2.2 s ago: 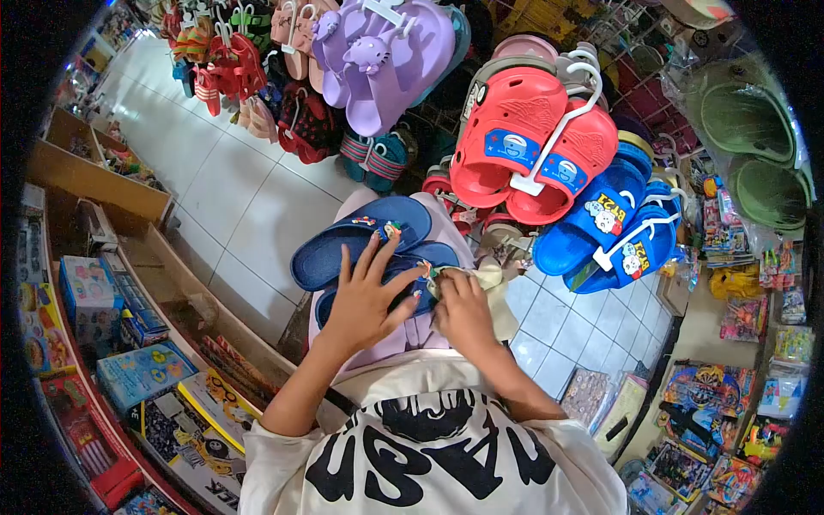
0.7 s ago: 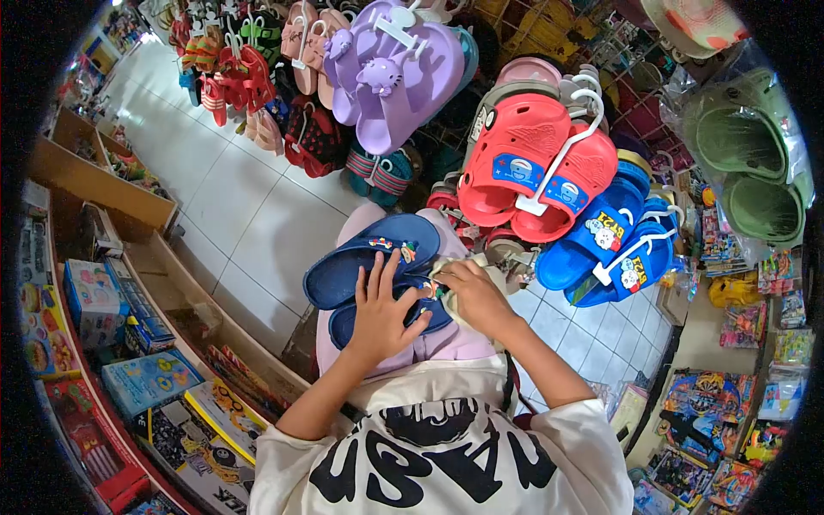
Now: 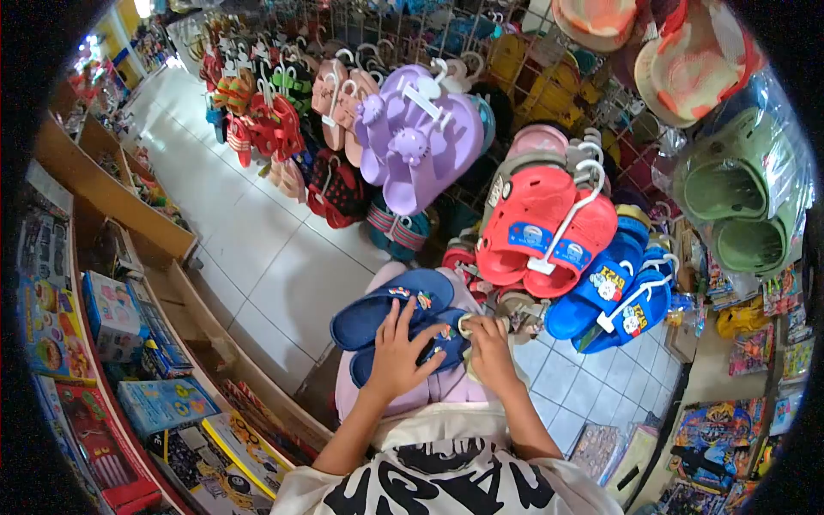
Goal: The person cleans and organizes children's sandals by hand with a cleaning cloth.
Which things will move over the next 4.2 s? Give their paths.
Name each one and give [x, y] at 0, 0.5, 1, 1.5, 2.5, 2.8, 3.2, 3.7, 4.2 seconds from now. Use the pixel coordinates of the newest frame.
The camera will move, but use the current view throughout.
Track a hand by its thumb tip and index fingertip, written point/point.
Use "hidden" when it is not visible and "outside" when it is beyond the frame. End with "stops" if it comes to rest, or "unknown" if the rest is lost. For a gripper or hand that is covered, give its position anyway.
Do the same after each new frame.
pale yellow cleaning cloth: [482, 348] [478, 353] [503, 349] [499, 351] [503, 351] [503, 350] [502, 360] [500, 352] [474, 367]
right hand: [474, 342]/[465, 325] [474, 334]/[465, 322] [464, 338]/[459, 324] [462, 343]/[460, 325] [458, 341]/[456, 313] [457, 339]/[455, 314] [457, 357]/[459, 343] [450, 375]/[444, 369] [461, 358]/[458, 347]

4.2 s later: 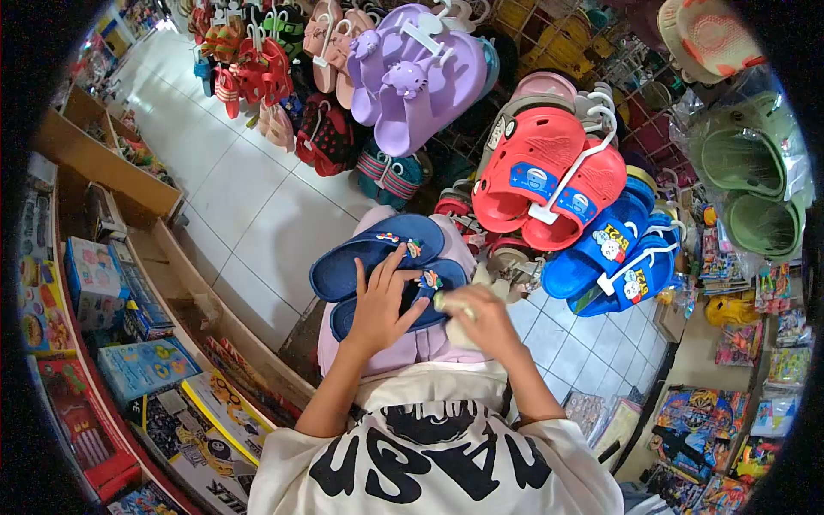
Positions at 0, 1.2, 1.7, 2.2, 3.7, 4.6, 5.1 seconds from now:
navy blue child's sandal: [377, 255] [380, 258] [378, 255] [371, 259] [375, 257] [395, 249] [405, 242]
navy blue child's sandal: [402, 297] [403, 306] [400, 311] stops
pale yellow cleaning cloth: [466, 322] [474, 315] [473, 279] [459, 251] [476, 255] [463, 276] [474, 264]
left hand: [424, 301]/[417, 274] [433, 311]/[420, 287] [430, 305]/[417, 283] [433, 316]/[422, 291] [431, 319]/[425, 292] [381, 241]/[393, 227] [386, 231]/[407, 218]
right hand: [452, 312]/[449, 299] [458, 300]/[449, 291] [434, 268]/[427, 264] [414, 246]/[404, 235] [426, 263]/[412, 255] [449, 250]/[439, 239] [433, 259]/[422, 245]

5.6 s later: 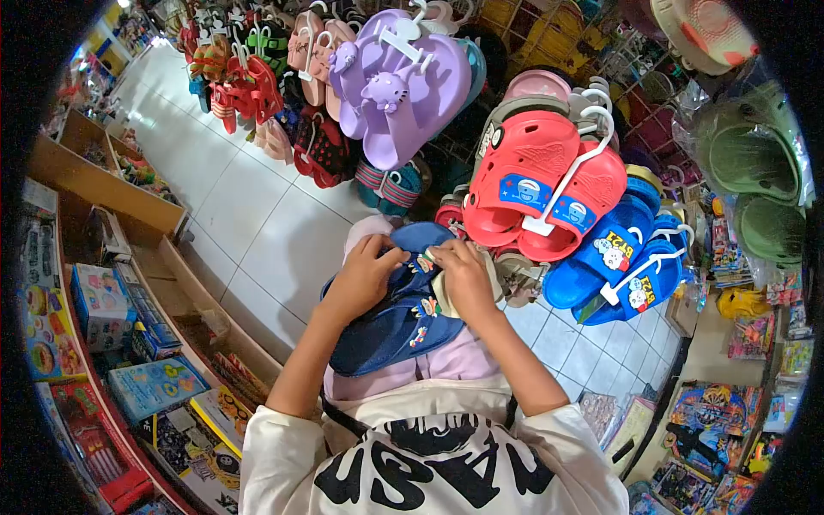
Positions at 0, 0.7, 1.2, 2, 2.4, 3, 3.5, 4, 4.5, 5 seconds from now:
navy blue child's sandal: [402, 260] [393, 272] [395, 273] [385, 282] [389, 284] [392, 284] [392, 287] stops
pale yellow cleaning cloth: [466, 281] [469, 291] [466, 310] [474, 348] [491, 334] [482, 338] [486, 334] [483, 336] [484, 338] [478, 340]
left hand: [389, 268]/[404, 257] [416, 285]/[405, 248] [424, 294]/[408, 254] [422, 322]/[420, 289] [423, 321]/[419, 289] [402, 346]/[401, 316] [406, 345]/[411, 310] [407, 345]/[409, 308] [409, 346]/[411, 308] [385, 334]/[407, 303]
right hand: [443, 264]/[433, 251] [451, 276]/[443, 271] [455, 288]/[448, 286] [471, 313]/[466, 302] [450, 343]/[442, 337] [424, 355]/[419, 344] [428, 348]/[424, 340] [439, 340]/[434, 331] [439, 337]/[435, 329] [415, 374]/[403, 365]

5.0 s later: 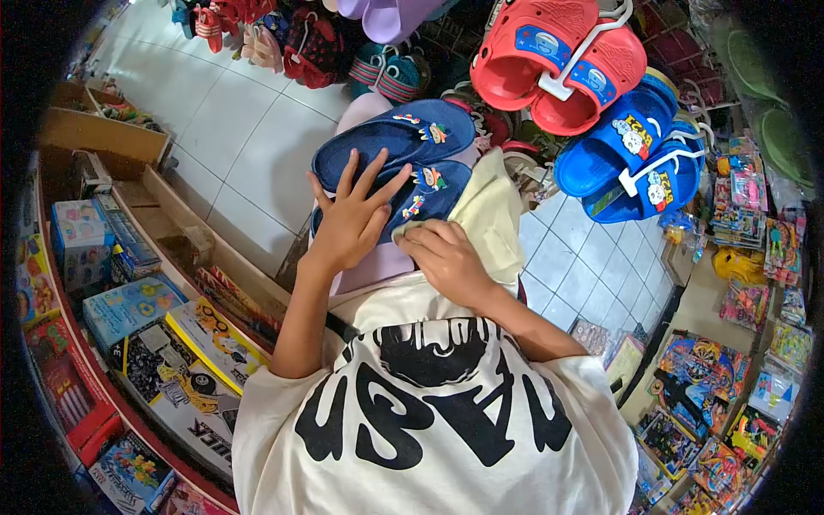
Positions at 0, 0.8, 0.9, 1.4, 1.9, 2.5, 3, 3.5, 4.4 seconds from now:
navy blue child's sandal: [393, 144] [396, 140] [407, 135] [407, 135] [407, 135] [407, 135] [407, 117] [398, 113] [384, 124]
navy blue child's sandal: [395, 203] [398, 207] [401, 206] [393, 227] [405, 221] [413, 206] [395, 191] [392, 185] [390, 191]
pale yellow cleaning cloth: [487, 216] [488, 232] [502, 226] [470, 197] [501, 192] [503, 206] [500, 210] [494, 206] [471, 201]
left hand: [381, 206]/[407, 170] [410, 245]/[406, 187] [405, 244]/[405, 192] [408, 255]/[418, 223] [410, 254]/[422, 231] [425, 236]/[420, 180] [400, 209]/[388, 155] [395, 197]/[379, 143] [393, 198]/[385, 152]
right hand: [414, 256]/[401, 244] [480, 201]/[472, 191] [496, 197]/[487, 185] [441, 183]/[425, 167] [474, 159]/[464, 155] [496, 170]/[495, 160] [488, 224]/[482, 213] [441, 212]/[449, 202] [428, 239]/[411, 222]

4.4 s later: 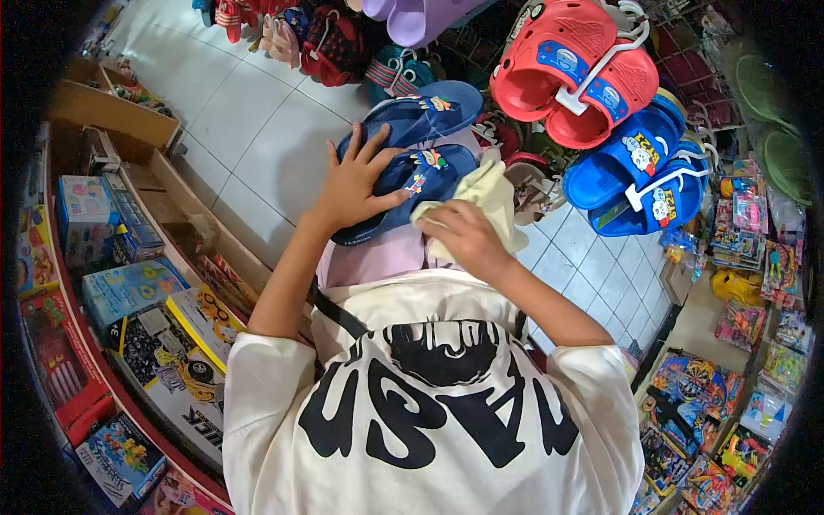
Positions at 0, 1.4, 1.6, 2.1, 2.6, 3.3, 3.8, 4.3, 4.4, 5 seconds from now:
navy blue child's sandal: [406, 125] [421, 121] [413, 140] [386, 170] [394, 147] [420, 163] [423, 149] [413, 152] stops
navy blue child's sandal: [403, 192] [410, 200] [412, 212] [399, 233] [414, 230] stops
pale yellow cleaning cloth: [483, 206] [539, 215] [527, 195] [467, 155] [483, 179] [500, 194] [500, 204] [563, 218] [548, 207] [511, 307]
left hand: [406, 199]/[401, 153] [425, 154]/[427, 98] [413, 183]/[431, 140] [449, 245]/[434, 191] [440, 179]/[436, 143] [427, 184]/[413, 138] [422, 156]/[407, 123] [532, 246]/[534, 170] [534, 253]/[545, 215] [508, 303]/[541, 262]
right hand: [439, 241]/[423, 223] [537, 204]/[532, 184] [521, 170]/[515, 149] [400, 153]/[381, 143] [460, 137]/[449, 124] [511, 173]/[495, 153] [496, 176]/[499, 166] [594, 193]/[611, 180] [586, 179]/[611, 165] [515, 293]/[526, 293]

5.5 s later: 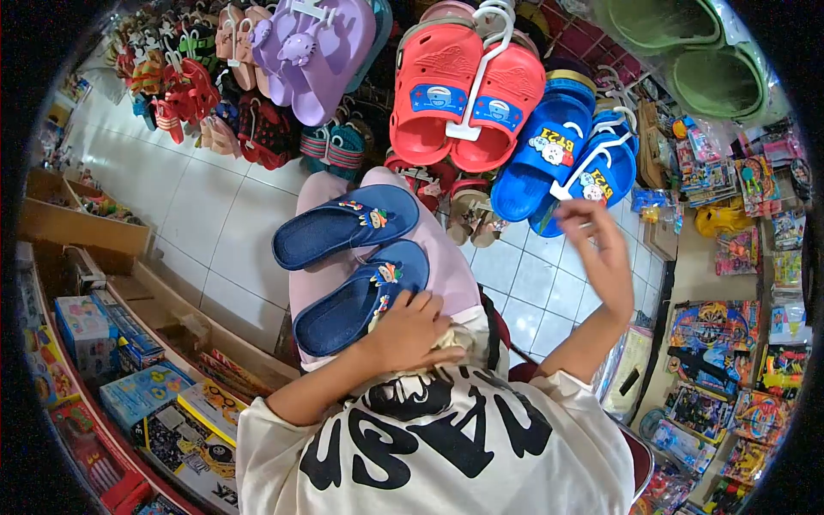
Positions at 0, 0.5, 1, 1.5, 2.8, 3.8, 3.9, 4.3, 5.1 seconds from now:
navy blue child's sandal: [346, 225] [346, 225] [346, 225] [346, 225] [329, 227] [310, 234] [309, 234] [308, 225] [315, 229]
navy blue child's sandal: [362, 297] [362, 297] [358, 285] [349, 291] [344, 305] [350, 302] [350, 303] [355, 301] [357, 298]
pale yellow cleaning cloth: [442, 345] [434, 329] [416, 323] stops
white plastic sandal hanger: hidden hidden hidden hidden [413, 256] [377, 237] [378, 237] [383, 239] [385, 237]
left hand: [459, 352]/[440, 325] [432, 346]/[428, 335] [369, 296]/[382, 277] [322, 278]/[329, 265] [315, 224]/[327, 208] [348, 288]/[335, 262] [347, 290]/[334, 268] [355, 284]/[328, 241] [347, 290]/[339, 255]
right hand: [564, 225]/[563, 209] [471, 249]/[471, 242] [509, 139]/[507, 131] [431, 185]/[433, 179] [429, 243]/[435, 217] [401, 245]/[398, 232] [402, 243]/[398, 232] [407, 237]/[402, 230] [413, 227]/[405, 216]

